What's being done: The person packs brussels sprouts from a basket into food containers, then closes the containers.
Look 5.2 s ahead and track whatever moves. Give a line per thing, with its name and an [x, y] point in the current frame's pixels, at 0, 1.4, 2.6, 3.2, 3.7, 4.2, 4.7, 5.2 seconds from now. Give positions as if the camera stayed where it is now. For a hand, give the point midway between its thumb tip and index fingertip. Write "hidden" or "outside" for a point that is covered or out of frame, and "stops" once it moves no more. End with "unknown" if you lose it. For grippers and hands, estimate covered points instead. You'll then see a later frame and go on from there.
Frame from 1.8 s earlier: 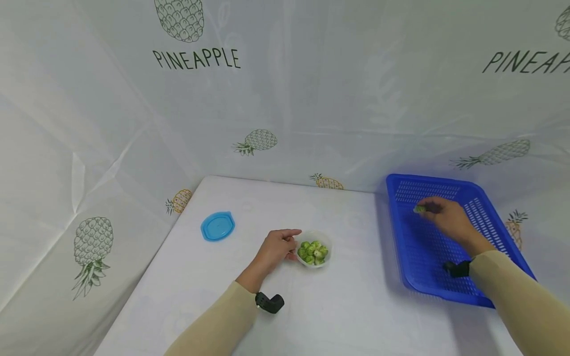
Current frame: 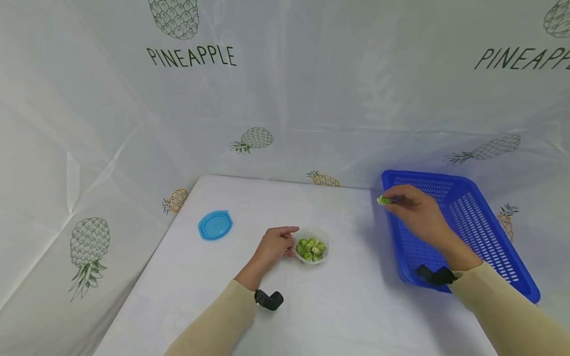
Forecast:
green brussels sprout: [383, 200] [328, 227] [315, 236] stops
right hand: [390, 203] [333, 229] [318, 240] [319, 236] [323, 233] [330, 230] stops

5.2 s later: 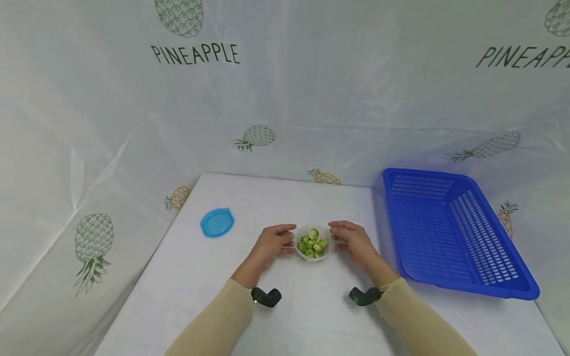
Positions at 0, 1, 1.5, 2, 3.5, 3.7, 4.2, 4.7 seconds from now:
light blue plastic lid: [217, 222] [217, 222] [217, 222] [217, 222] [247, 213] [259, 213] [292, 220] [309, 229]
left hand: [295, 233] [198, 219] [186, 223] [190, 223] [227, 213] [240, 212] [276, 218] [295, 224]
right hand: [333, 229] [281, 195] [251, 204] [237, 207] [261, 204] [275, 204] [310, 214] [329, 224]

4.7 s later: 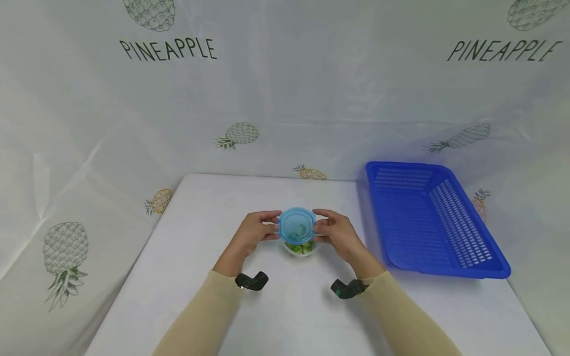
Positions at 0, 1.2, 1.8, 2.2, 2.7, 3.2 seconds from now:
light blue plastic lid: [297, 225] [302, 236] stops
left hand: [281, 222] [287, 230] [286, 228] [288, 232] stops
right hand: [316, 221] [319, 231] [320, 230] [317, 235] stops

